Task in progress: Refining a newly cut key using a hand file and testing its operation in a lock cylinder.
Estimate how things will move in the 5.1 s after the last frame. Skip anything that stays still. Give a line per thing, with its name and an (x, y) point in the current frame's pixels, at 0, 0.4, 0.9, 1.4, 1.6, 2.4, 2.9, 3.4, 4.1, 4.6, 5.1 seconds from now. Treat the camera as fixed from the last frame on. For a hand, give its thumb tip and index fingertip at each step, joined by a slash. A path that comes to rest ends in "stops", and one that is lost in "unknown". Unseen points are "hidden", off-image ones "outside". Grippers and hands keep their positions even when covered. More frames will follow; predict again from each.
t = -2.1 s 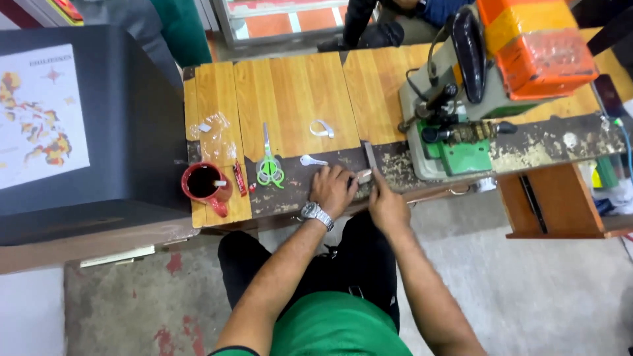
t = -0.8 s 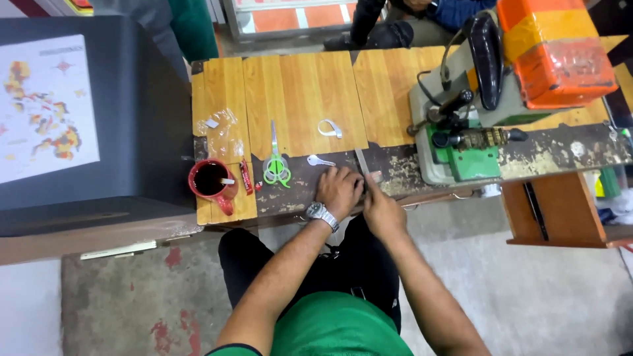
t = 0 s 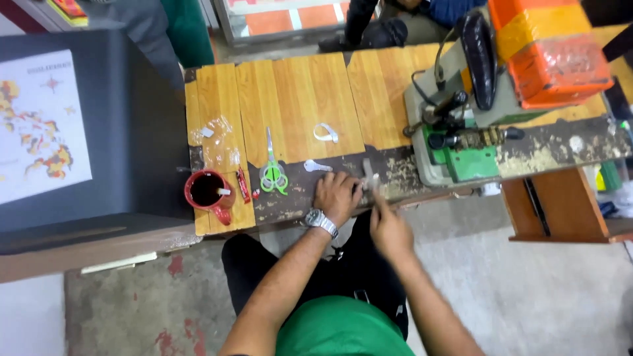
flat metal hand file with black handle: (373, 184) (369, 196) (381, 187) (368, 183) (368, 191) (377, 175) (369, 194) (370, 176) (369, 189) (380, 174) (390, 176)
dark rectangular block with pale tip: (364, 185) (377, 190) (367, 205) (365, 197) (365, 194) (362, 182) hidden hidden hidden (361, 183) (365, 192)
right hand: (374, 211)/(373, 193) (370, 225)/(369, 204) (380, 206)/(383, 187) (370, 208)/(368, 191) (370, 220)/(369, 199) (377, 200)/(377, 181) (371, 223)/(369, 203) (370, 200)/(370, 181) (370, 219)/(369, 199) (379, 197)/(379, 180) (390, 199)/(394, 182)

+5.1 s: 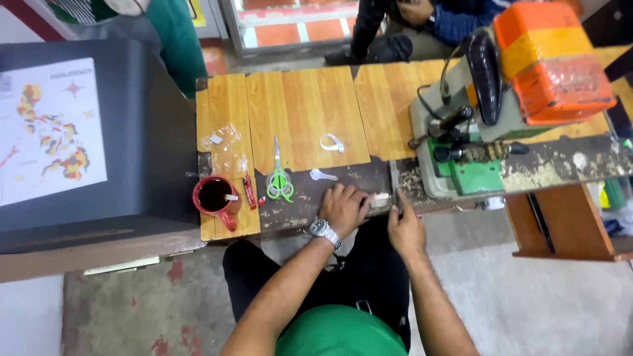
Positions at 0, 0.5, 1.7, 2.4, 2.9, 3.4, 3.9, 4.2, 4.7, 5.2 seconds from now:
flat metal hand file with black handle: (396, 186) (396, 164) (404, 177) stops
small round lock with white ring: (332, 144) (332, 144) (387, 198) (385, 198) (386, 200) (390, 195) (382, 181) (385, 181) (380, 183) (382, 193)
newly cut silver key: (377, 197) hidden hidden hidden hidden (372, 194) (344, 171) stops
dark rectangular block with pale tip: (375, 203) (380, 236) stops
left hand: (369, 201)/(364, 199) (371, 205)/(371, 198) (371, 199)/(366, 196) (370, 198)/(364, 199) (370, 198)/(364, 198) (360, 189)/(356, 189) (337, 163)/(335, 164) (334, 167)/(334, 158) (326, 176)/(320, 174) (343, 194)/(342, 192)
right hand: (395, 209)/(399, 192) (387, 183)/(395, 168) (397, 197)/(397, 189) (393, 201)/(392, 193) (395, 202)/(393, 193) (394, 199)/(395, 196) (389, 183)/(387, 181) (390, 183)/(389, 182) (386, 182)/(385, 180) (384, 189)/(382, 181)

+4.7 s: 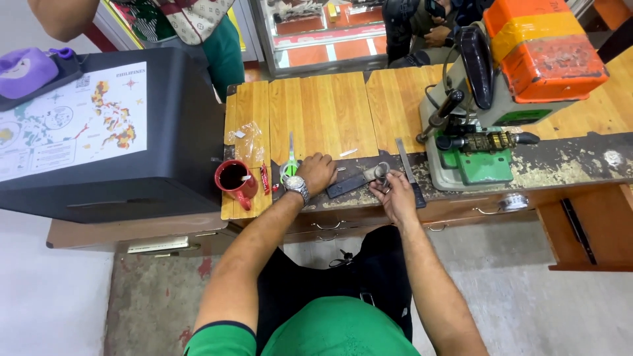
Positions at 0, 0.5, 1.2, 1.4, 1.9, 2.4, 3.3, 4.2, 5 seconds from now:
small round lock with white ring: (382, 173) (383, 183) (377, 219) (376, 220) (383, 226) (369, 236) stops
silver key with round head: hidden hidden (346, 217) (345, 222) (352, 231) (352, 240) stops
left hand: (336, 171)/(330, 169) (346, 182)/(345, 181) (343, 219)/(352, 223) (343, 226)/(351, 228) (350, 238)/(357, 235) (353, 244)/(355, 239) (352, 244)/(354, 239) (353, 241)/(352, 242) (347, 239)/(350, 237)
right hand: (389, 175)/(389, 173) (387, 180)/(386, 174) (381, 214)/(373, 203) (379, 213)/(372, 204) (384, 218)/(376, 210) (364, 229)/(362, 222) (364, 231)/(362, 226) stops

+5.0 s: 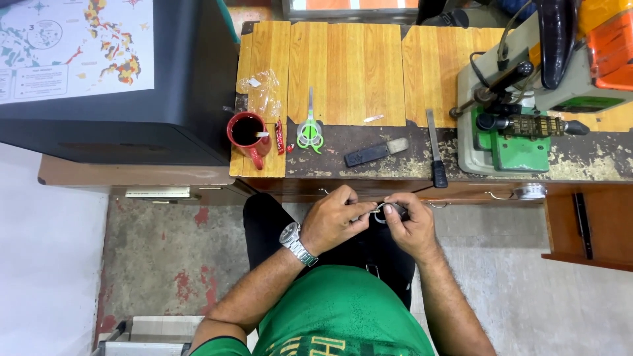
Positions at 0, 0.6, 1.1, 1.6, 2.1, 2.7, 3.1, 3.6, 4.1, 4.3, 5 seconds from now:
small round lock with white ring: (387, 212) (386, 215) (386, 210) (381, 212) (382, 219) (379, 222) (379, 222) (380, 225) stops
silver key with round head: (374, 211) (375, 213) (370, 210) (362, 213) (367, 219) (367, 220) (367, 220) (368, 222) (368, 223) stops
left hand: (366, 211)/(370, 208) (366, 212)/(371, 209) (363, 214)/(371, 208) (363, 219)/(368, 210) (365, 222)/(367, 218) (368, 223)/(364, 222) (367, 224)/(365, 222) (369, 226)/(360, 228) (369, 225)/(357, 230) (368, 225)/(356, 230) (364, 229)/(358, 228)
right hand: (387, 205)/(386, 200) (386, 207)/(385, 201) (391, 201)/(382, 194) (380, 219)/(377, 199) (372, 231)/(371, 201) (369, 234)/(368, 205) (369, 234)/(367, 206) (369, 235)/(368, 209) (365, 231)/(366, 209) (364, 230)/(365, 209) (362, 233)/(361, 211)

